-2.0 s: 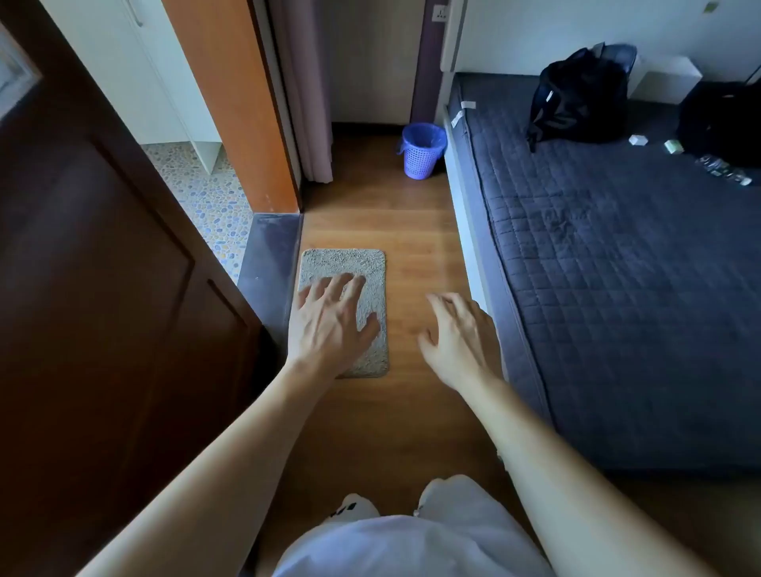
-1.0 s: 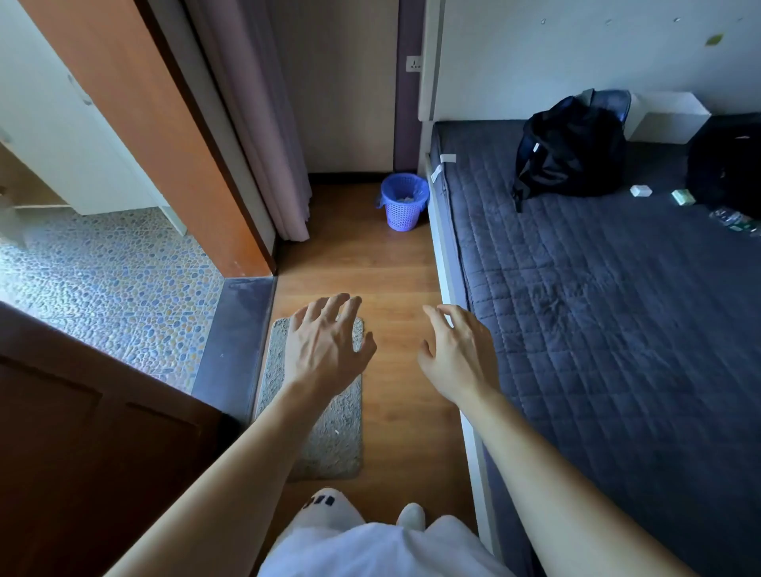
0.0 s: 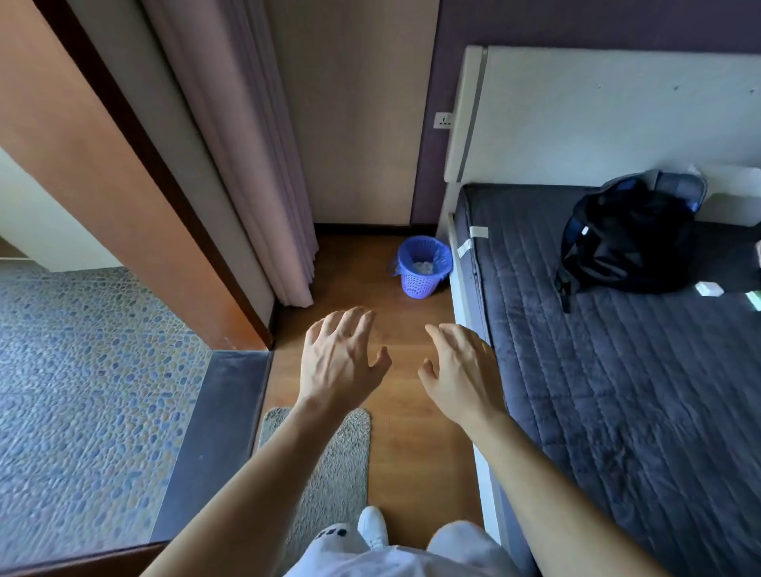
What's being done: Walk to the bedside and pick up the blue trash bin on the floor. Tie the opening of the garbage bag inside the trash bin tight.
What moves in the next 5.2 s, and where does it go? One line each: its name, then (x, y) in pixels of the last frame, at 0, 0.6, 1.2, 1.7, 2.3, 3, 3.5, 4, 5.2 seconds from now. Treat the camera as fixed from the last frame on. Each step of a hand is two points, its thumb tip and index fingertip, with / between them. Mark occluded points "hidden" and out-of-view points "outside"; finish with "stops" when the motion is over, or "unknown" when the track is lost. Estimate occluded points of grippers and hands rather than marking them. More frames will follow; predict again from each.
purple-blue perforated trash bin: (422, 269) (422, 269) (422, 269) (422, 269) (422, 269) (422, 269) (422, 269) (424, 266) (407, 262)
blue plastic garbage bag: (423, 259) (423, 259) (423, 259) (423, 259) (423, 259) (423, 259) (423, 259) (420, 263) (407, 266)
left hand: (382, 352)/(368, 319) (391, 239)/(379, 220) (412, 178)/(400, 168) (386, 147)/(382, 140) (387, 130)/(389, 117) unknown
right hand: (428, 366)/(430, 337) (425, 254)/(426, 236) (441, 193)/(443, 176) (420, 174)/(426, 160) (417, 144)/(427, 144) (433, 206)/(440, 196) (424, 260)/(430, 251) (438, 263)/(447, 263) (423, 275)/(421, 277)

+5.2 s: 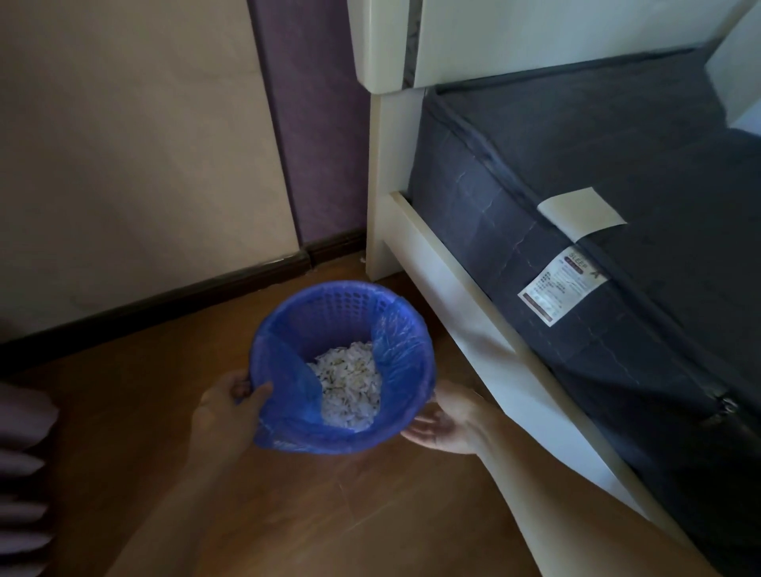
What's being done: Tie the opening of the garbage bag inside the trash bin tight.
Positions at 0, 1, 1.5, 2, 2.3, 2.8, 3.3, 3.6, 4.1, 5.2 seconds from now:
purple-blue perforated trash bin: (342, 368) (348, 366) (350, 376) (350, 382) stops
blue plastic garbage bag: (345, 376) (353, 374) (354, 382) (353, 383) (349, 376) (348, 369) (343, 367) (347, 367) (337, 393) (348, 379)
left hand: (269, 388)/(260, 381) (282, 387)/(273, 382) (301, 380)/(296, 388) (285, 393)/(297, 396) (237, 331)/(259, 342) (228, 277)/(244, 298) (275, 255)/(288, 279) (288, 272)/(299, 284) (329, 352)/(306, 280) (306, 310)/(313, 339)
right hand: (413, 397)/(405, 400) (419, 322)/(442, 318) (363, 317)/(355, 304) (373, 329)/(370, 348) (413, 280)/(411, 304) (436, 261)/(423, 263) (430, 253)/(423, 278) (366, 298)/(374, 224) (303, 319)/(322, 334) (348, 325)/(336, 316)

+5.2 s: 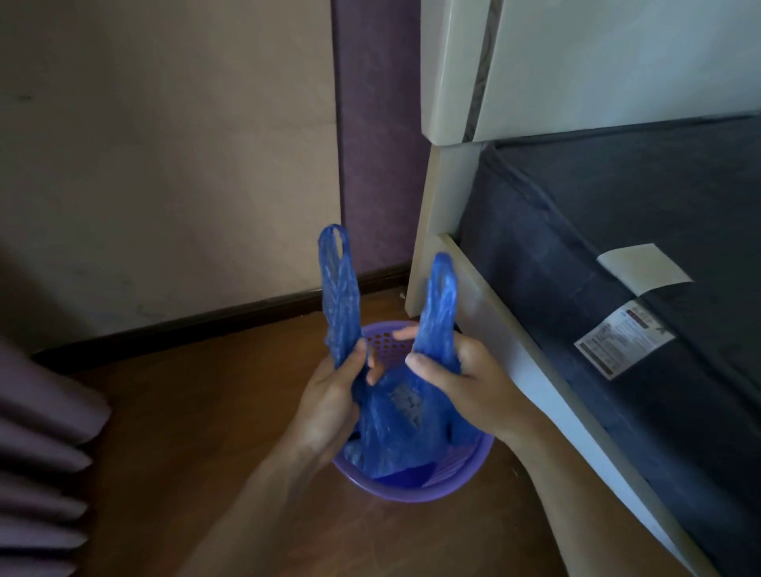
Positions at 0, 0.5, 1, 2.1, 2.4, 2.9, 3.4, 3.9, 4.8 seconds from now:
blue plastic garbage bag: (403, 410) (412, 417) (418, 429) (417, 421) (416, 422) (403, 435) (406, 433) (401, 433) (401, 418)
left hand: (365, 338)/(371, 367) (398, 383)/(401, 352) (398, 405)/(410, 377) (398, 411)/(403, 400) (405, 402)/(415, 363) (393, 391)/(394, 405) (400, 387)/(408, 394) (399, 376)/(408, 394) (394, 386)/(377, 382)
right hand: (407, 357)/(395, 347) (419, 334)/(418, 348) (415, 394)/(409, 386) (407, 364)/(416, 376) (415, 359)/(416, 358) (391, 421)/(399, 397) (419, 376)/(407, 364) (406, 400)/(416, 398) (455, 350)/(432, 365)

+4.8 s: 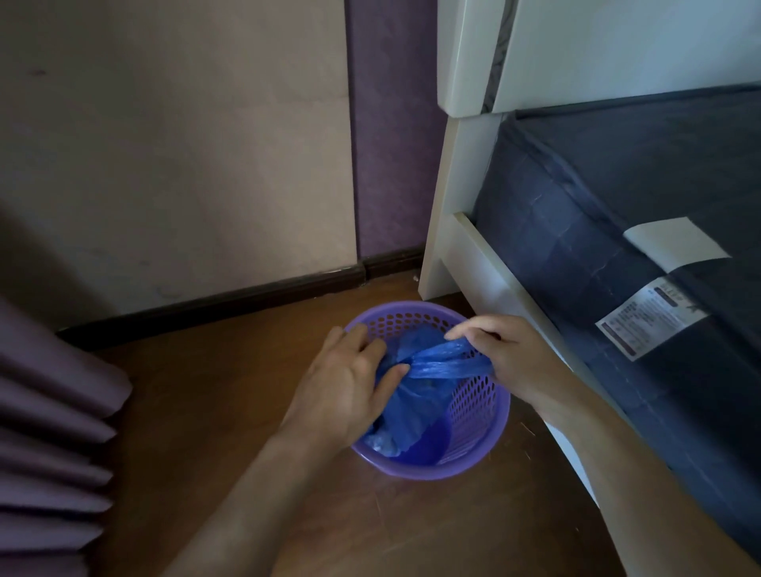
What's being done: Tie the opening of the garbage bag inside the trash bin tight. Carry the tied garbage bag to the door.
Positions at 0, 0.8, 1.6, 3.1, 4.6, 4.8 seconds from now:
left hand: (405, 363)/(389, 360) (337, 302)/(328, 331) (297, 297)/(304, 314) unknown
right hand: (469, 328)/(445, 343) (505, 287)/(510, 306) (520, 291)/(511, 311) unknown

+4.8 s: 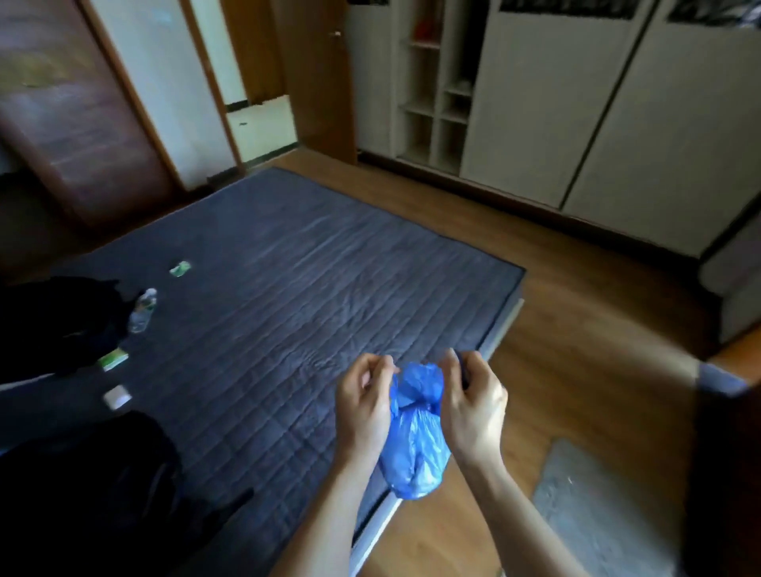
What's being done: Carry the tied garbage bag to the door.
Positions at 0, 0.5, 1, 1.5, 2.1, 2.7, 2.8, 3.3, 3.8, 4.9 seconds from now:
blue plastic garbage bag: (414, 439) (490, 518) (611, 459) (722, 380) (689, 271) (689, 216) (695, 216) (744, 175) (692, 166) (570, 118)
left hand: (389, 362)/(391, 383) (499, 402)/(500, 425) (631, 373)/(627, 392) (721, 310)/(712, 328) (697, 221)/(696, 232) (694, 179)/(695, 186) (700, 176)/(700, 184) (717, 155)/(721, 160) (679, 136)/(680, 145) (547, 100)/(550, 107)
right hand: (452, 356)/(453, 384) (598, 437)/(589, 478) (715, 410)/(690, 427) outside (740, 237)/(730, 256) (738, 189)/(726, 200) (740, 189)/(729, 197) outside (707, 143)/(707, 154) (562, 100)/(568, 104)

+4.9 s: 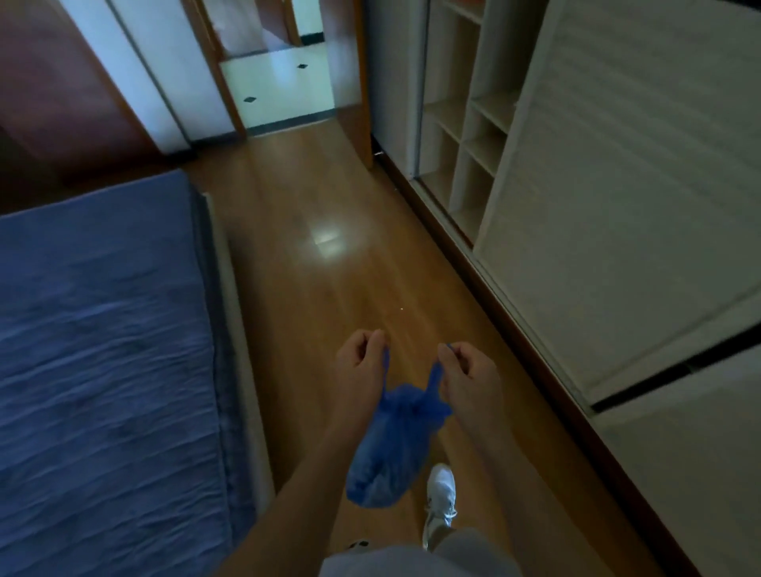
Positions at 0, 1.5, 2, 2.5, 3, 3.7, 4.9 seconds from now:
blue plastic garbage bag: (395, 445) (255, 169) (257, 128) (230, 80) (182, 67) (175, 47) (153, 17)
left hand: (380, 334)/(381, 359) (226, 150)/(236, 162) (231, 100)/(239, 111) (205, 65)/(213, 67) (157, 49)/(164, 53) (150, 30)/(155, 31) (140, 9)/(144, 9)
right hand: (440, 349)/(441, 374) (271, 145)/(272, 155) (254, 97)/(260, 106) (238, 64)/(240, 72) (186, 44)/(188, 49) (169, 23)/(175, 32) (152, 4)/(152, 8)

